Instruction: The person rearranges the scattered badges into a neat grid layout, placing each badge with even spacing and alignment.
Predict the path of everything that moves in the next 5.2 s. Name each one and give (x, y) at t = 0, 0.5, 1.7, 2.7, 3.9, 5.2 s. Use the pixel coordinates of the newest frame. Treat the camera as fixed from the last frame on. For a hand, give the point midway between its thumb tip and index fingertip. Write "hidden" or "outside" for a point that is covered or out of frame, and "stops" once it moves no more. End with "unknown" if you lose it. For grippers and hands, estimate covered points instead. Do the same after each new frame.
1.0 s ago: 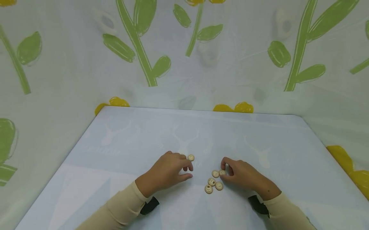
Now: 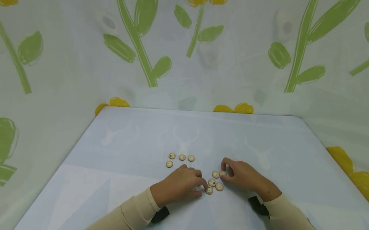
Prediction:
round wooden badge with dark mark: (209, 190) (209, 190) (208, 192) (207, 192) hidden (192, 169)
left hand: (203, 194) (202, 195) (205, 197) (204, 197) (205, 197) (190, 170)

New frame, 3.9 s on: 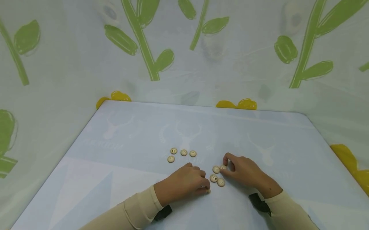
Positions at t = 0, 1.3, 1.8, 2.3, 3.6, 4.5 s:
round wooden badge with dark mark: hidden (195, 165) (192, 163) (190, 163) (203, 163) (205, 157)
left hand: (207, 193) (193, 166) (191, 164) (189, 165) (201, 165) (204, 159)

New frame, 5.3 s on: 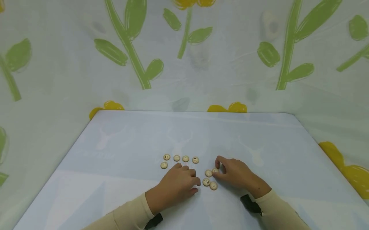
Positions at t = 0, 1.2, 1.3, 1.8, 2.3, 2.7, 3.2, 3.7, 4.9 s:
round wooden badge with dark spot: (206, 182) (206, 182) (206, 182) (207, 183) (206, 184) (203, 184) (196, 172) (187, 166) (175, 167)
left hand: (197, 189) (206, 183) (206, 183) (205, 183) (204, 185) (203, 183) (196, 174) (187, 168) (174, 168)

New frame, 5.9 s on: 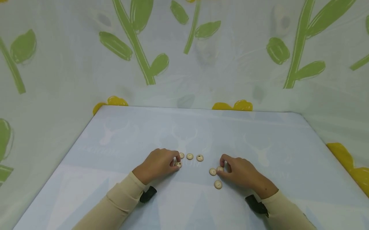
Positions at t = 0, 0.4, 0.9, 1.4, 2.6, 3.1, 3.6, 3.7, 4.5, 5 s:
left hand: (177, 167) (177, 167) (178, 165) (181, 165) (186, 169) (185, 169) (185, 170) (185, 170) (187, 162) (198, 162)

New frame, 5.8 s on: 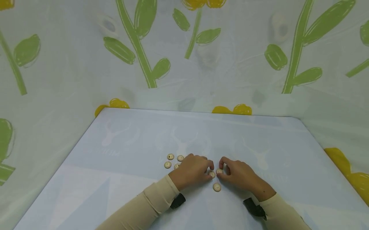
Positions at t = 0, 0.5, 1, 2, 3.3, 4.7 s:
round pale wooden badge: (212, 174) (212, 175) (211, 175) (207, 170) (189, 165) (188, 167)
left hand: (211, 174) (211, 176) (210, 176) (206, 170) (188, 165) (188, 167)

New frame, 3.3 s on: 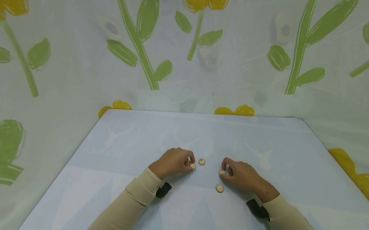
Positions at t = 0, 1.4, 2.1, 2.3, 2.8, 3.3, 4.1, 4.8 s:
left hand: (191, 166) (191, 169) (192, 166) (193, 166) (198, 169) (201, 172) (211, 187) (215, 194)

